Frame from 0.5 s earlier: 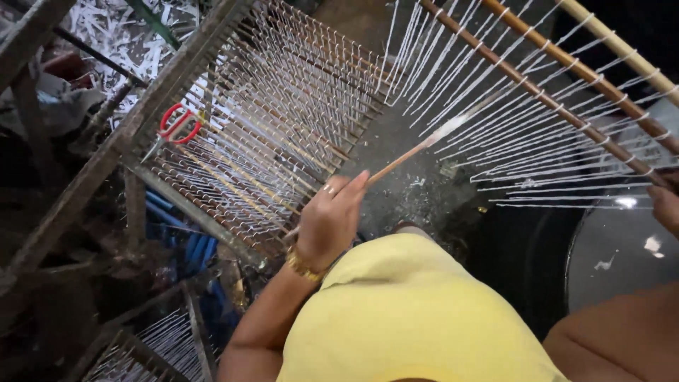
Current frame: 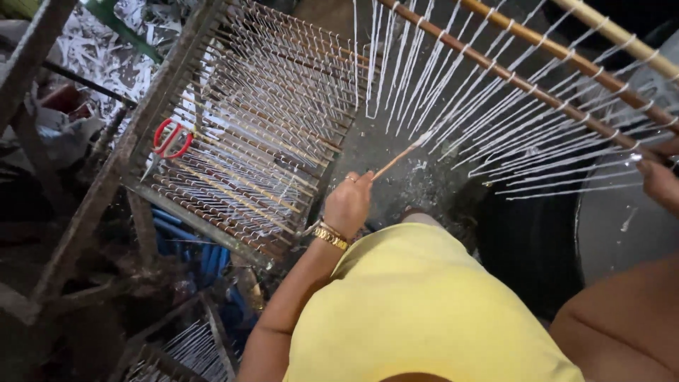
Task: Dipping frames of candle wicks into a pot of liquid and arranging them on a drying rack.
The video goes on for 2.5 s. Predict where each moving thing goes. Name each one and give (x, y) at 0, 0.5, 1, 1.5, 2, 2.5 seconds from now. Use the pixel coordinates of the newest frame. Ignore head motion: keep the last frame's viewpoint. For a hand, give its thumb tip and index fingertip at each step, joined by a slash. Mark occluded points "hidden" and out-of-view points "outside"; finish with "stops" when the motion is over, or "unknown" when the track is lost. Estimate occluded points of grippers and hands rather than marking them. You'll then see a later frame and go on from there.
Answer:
wooden stick with white wax patch: (392, 163) (399, 205) (351, 207) (395, 147) (273, 172) (347, 100)
bunch of three wooden rods with hanging wicks: (541, 74) (546, 77) (550, 80) (564, 66) (558, 78) (548, 97)
left hand: (368, 184)/(370, 175) (367, 223)/(374, 209) (327, 221)/(332, 215) (370, 168)/(371, 157) (263, 206)/(256, 210) (323, 139)/(320, 120)

